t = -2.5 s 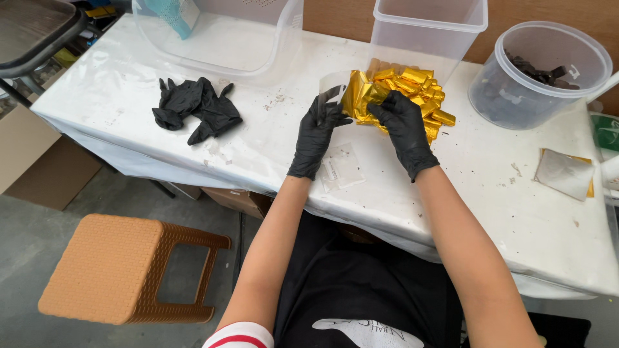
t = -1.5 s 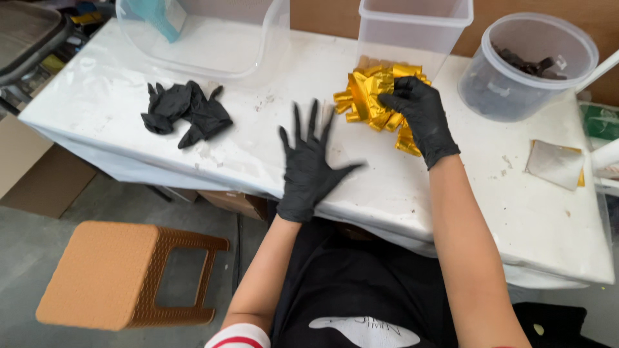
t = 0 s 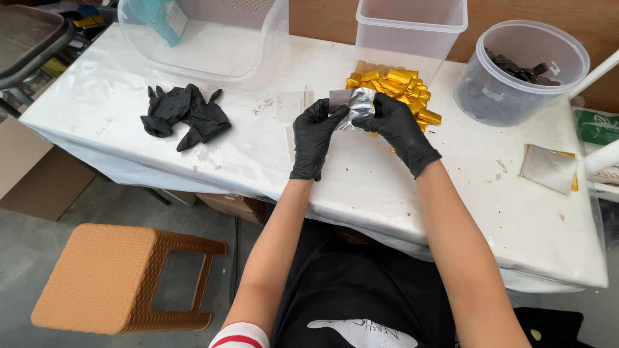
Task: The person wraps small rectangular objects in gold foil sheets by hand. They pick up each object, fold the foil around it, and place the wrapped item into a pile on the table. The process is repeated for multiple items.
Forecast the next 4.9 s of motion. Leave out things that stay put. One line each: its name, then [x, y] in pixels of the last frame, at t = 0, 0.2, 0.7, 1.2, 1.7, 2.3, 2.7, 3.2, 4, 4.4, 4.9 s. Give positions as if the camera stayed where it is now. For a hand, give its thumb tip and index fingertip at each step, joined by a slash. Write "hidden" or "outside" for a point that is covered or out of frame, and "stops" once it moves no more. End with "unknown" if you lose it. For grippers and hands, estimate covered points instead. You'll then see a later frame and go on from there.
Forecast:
gold foil sheet with silver back: [354, 106] [353, 107] [348, 106] [353, 106] [350, 112] [350, 116] [350, 116] [346, 125] [347, 127] [352, 113] [341, 110]
left hand: [351, 111]/[341, 102] [352, 109]/[341, 101] [344, 108]/[332, 99] [349, 111]/[337, 101] [348, 112]/[338, 103] [347, 119]/[339, 112] [347, 117]/[338, 108] [349, 119]/[340, 111] [350, 118]/[340, 110] [352, 119]/[344, 110] [346, 123]/[339, 110]
right hand: [352, 123]/[360, 95] [348, 124]/[357, 96] [352, 134]/[360, 104] [338, 128]/[346, 116] [354, 113]/[360, 99] [373, 110]/[372, 88] [362, 115]/[367, 97] [365, 112]/[368, 96] [358, 114]/[360, 97] [364, 107]/[366, 94] [366, 107]/[362, 112]

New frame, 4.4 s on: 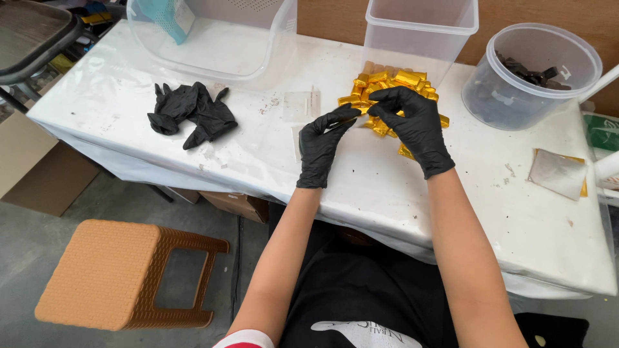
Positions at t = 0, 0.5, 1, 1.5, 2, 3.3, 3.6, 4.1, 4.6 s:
gold foil sheet with silver back: [360, 115] [349, 112] [347, 111] [337, 117] [342, 120] [331, 116] [342, 113] [341, 130] [350, 131]
left hand: [360, 120]/[352, 112] [354, 125]/[348, 112] [354, 124]/[328, 91] [336, 112]/[325, 109] [341, 109]/[331, 105] [323, 107]/[316, 102] [329, 109]/[324, 101] [342, 127]/[336, 117] [339, 131]/[336, 120]
right hand: [373, 109]/[375, 96] [375, 109]/[370, 114] [368, 123]/[368, 119] [388, 97]/[383, 101] [343, 127]/[346, 116] [329, 141]/[330, 125] [350, 119]/[357, 109] [351, 128]/[357, 114] [352, 126]/[354, 115]

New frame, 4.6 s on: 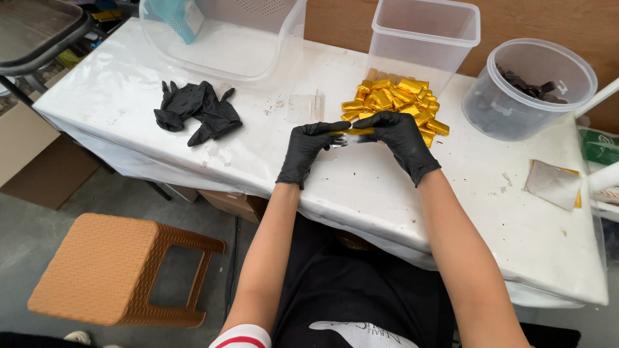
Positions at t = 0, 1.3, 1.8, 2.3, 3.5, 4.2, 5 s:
gold foil sheet with silver back: [354, 134] [345, 134] [346, 135] [342, 130] [330, 132] [305, 137] hidden
left hand: [344, 133]/[341, 122] [343, 125]/[340, 122] [343, 127]/[337, 123] [316, 113]/[322, 111] [324, 129]/[315, 112] [304, 132]/[300, 111] [317, 142]/[320, 118]
right hand: [357, 130]/[359, 118] [351, 127]/[354, 119] [350, 124]/[352, 120] [354, 124]/[356, 117] [342, 127]/[343, 123] [371, 100]/[359, 108] [470, 35]/[496, 30]

